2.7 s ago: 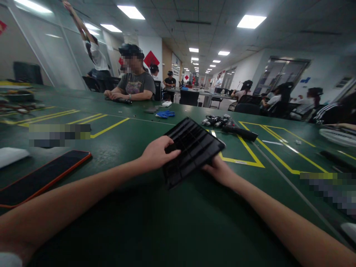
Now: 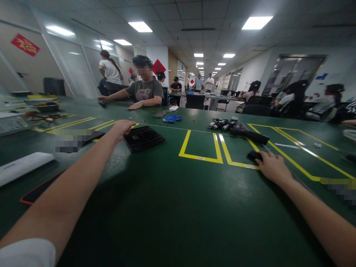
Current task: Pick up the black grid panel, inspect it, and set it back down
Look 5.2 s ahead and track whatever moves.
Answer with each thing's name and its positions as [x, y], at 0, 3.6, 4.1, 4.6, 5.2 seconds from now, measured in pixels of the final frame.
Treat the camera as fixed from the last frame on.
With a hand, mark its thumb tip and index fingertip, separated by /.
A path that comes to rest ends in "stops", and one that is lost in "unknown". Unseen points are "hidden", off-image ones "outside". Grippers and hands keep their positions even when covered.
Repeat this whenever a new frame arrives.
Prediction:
black grid panel: hidden [213, 171] [215, 171] [216, 171] [156, 139]

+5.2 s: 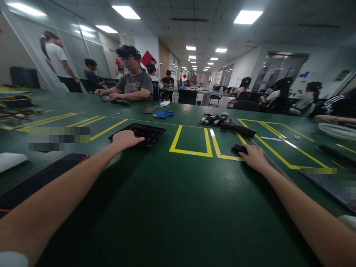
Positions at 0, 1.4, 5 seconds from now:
black grid panel: [142, 136] [136, 137] [201, 165]
left hand: [147, 137]/[133, 140] [195, 196]/[204, 190] [191, 158]/[182, 163]

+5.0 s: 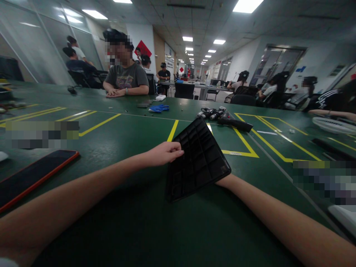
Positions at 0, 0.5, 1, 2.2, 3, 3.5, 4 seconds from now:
black grid panel: [196, 159] [197, 160] [197, 160] [124, 130] [124, 130] [124, 130] [129, 130]
left hand: [186, 153]/[177, 158] [178, 146]/[176, 148] [185, 162]/[181, 154] [176, 151]/[185, 149] [192, 175]/[194, 172] [170, 139]/[169, 142] [129, 127]/[116, 130]

